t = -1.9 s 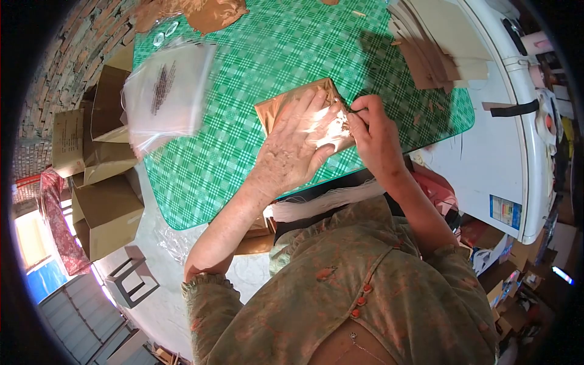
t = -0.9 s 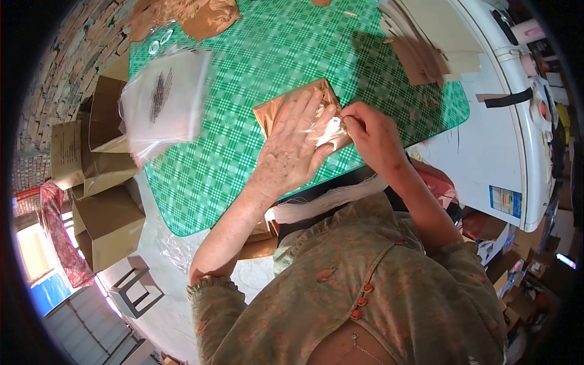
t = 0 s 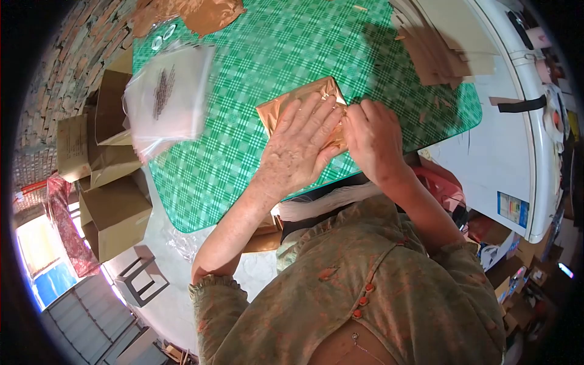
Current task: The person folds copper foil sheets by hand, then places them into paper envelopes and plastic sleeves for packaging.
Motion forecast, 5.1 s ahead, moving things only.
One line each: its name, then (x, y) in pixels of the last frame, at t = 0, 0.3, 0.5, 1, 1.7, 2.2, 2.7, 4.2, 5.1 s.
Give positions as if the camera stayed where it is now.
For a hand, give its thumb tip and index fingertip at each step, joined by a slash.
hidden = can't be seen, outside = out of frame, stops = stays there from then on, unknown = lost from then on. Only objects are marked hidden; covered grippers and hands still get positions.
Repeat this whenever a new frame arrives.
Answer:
left hand: (336, 148)/(340, 108) (333, 148)/(335, 111) (329, 146)/(334, 107) (325, 147)/(334, 107) (325, 147)/(329, 106) (321, 144)/(315, 103) (291, 139)/(275, 102) (311, 114)/(298, 102) (310, 120)/(300, 109)
right hand: (348, 123)/(353, 121) (327, 181)/(329, 125) (329, 192)/(335, 126) (336, 170)/(333, 109) (308, 138)/(306, 75) unknown

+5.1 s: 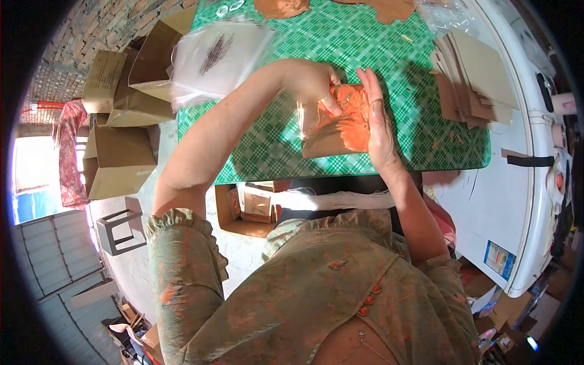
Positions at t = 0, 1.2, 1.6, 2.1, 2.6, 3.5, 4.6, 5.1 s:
folded copper foil sheet: (338, 120) (329, 121) (334, 120) (328, 124) (326, 124) stops
left hand: (340, 117)/(333, 106) (332, 139)/(329, 128) (325, 135)/(325, 129) (311, 145)/(310, 134) (311, 145)/(310, 141) (310, 144)/(310, 139) stops
right hand: (381, 100)/(369, 69) (349, 119)/(352, 76) (379, 102)/(393, 60) (466, 51)/(487, 45) (449, 40)/(460, 29) (479, 43)/(479, 42) (481, 41)/(479, 35) (449, 96)/(461, 59)

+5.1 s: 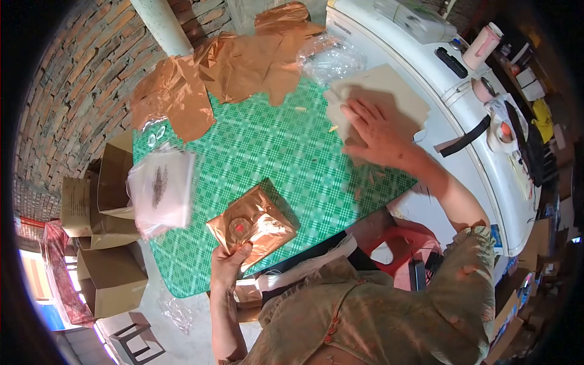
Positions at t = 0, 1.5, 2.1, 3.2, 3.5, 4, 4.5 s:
folded copper foil sheet: (253, 224) (167, 269) (174, 266) (201, 247) (197, 248) (189, 252) (188, 248)
beige cardboard backing card: (377, 105) (243, 179) (241, 213) (249, 205) stops
left hand: (248, 246)/(247, 239) (171, 288)/(167, 277) (176, 285)/(173, 275) (202, 267)/(199, 258) (199, 268)/(196, 259) (191, 273)/(186, 261) (191, 268)/(185, 257)
right hand: (349, 147)/(346, 106) (259, 188)/(237, 174) (256, 225)/(245, 195) (312, 170)/(325, 143) (369, 219)/(373, 217) (311, 223)/(308, 194) (408, 182)/(417, 171)

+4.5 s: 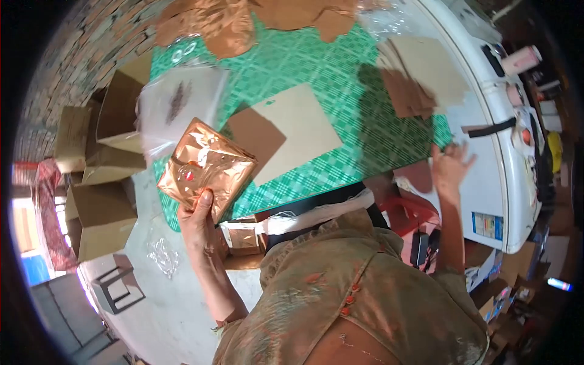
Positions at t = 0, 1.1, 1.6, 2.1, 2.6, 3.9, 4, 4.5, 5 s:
folded copper foil sheet: (206, 169) (194, 176) (195, 166) (194, 168) (192, 168) (307, 130) (306, 132) (307, 125) (295, 128)
small white ribbon coil: (189, 48) (189, 48) (189, 48) (189, 48) (190, 37) (322, 86) (321, 86) (311, 82) (310, 91)
left hand: (205, 193)/(199, 180) (195, 195)/(195, 192) (199, 188)/(196, 177) (197, 190)/(196, 183) (193, 188)/(194, 181) (278, 123)/(287, 114) (277, 125)/(287, 118) (281, 115)/(287, 108) (272, 121)/(280, 112)
right hand: (439, 148)/(449, 141) (422, 143)/(432, 125) (363, 167)/(359, 154) (200, 52)/(205, 51) (197, 34)/(197, 33) (322, 86)/(318, 88) (321, 87)/(318, 89) (315, 76)/(317, 92) (308, 93)/(313, 98)

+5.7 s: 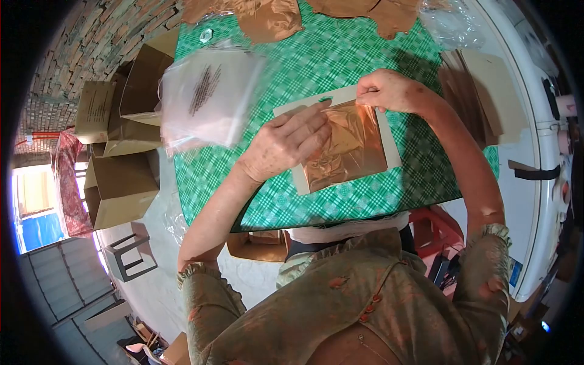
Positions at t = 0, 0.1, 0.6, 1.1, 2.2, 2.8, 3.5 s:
folded copper foil sheet: (340, 145) (341, 144) (337, 138) (337, 135) hidden (345, 132) (344, 133)
left hand: (311, 138)/(322, 128) (306, 142)/(320, 127) (285, 151)/(289, 125) (358, 175)/(353, 117) unknown
right hand: (357, 101)/(364, 104) (357, 100)/(364, 103) (357, 95)/(364, 96) (354, 93)/(363, 95) (375, 103)/(365, 88) (383, 107)/(375, 94) (378, 121)/(371, 105)

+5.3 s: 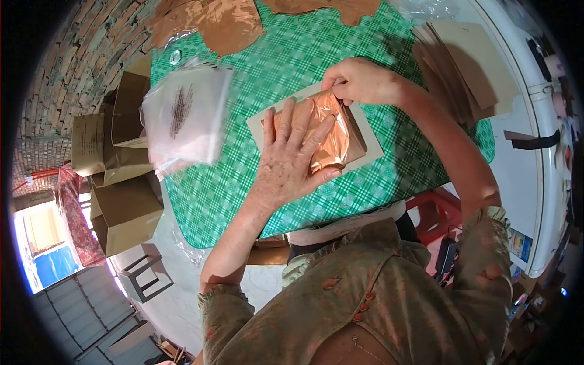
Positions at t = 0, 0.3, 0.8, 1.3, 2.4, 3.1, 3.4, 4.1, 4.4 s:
right hand: (332, 90)/(329, 93) (326, 94)/(329, 95) (324, 91)/(328, 89) (334, 91)/(335, 85) (327, 140)/(327, 97) (362, 139)/(356, 105) (362, 138)/(352, 103) (363, 140)/(348, 108) (362, 136)/(346, 111)

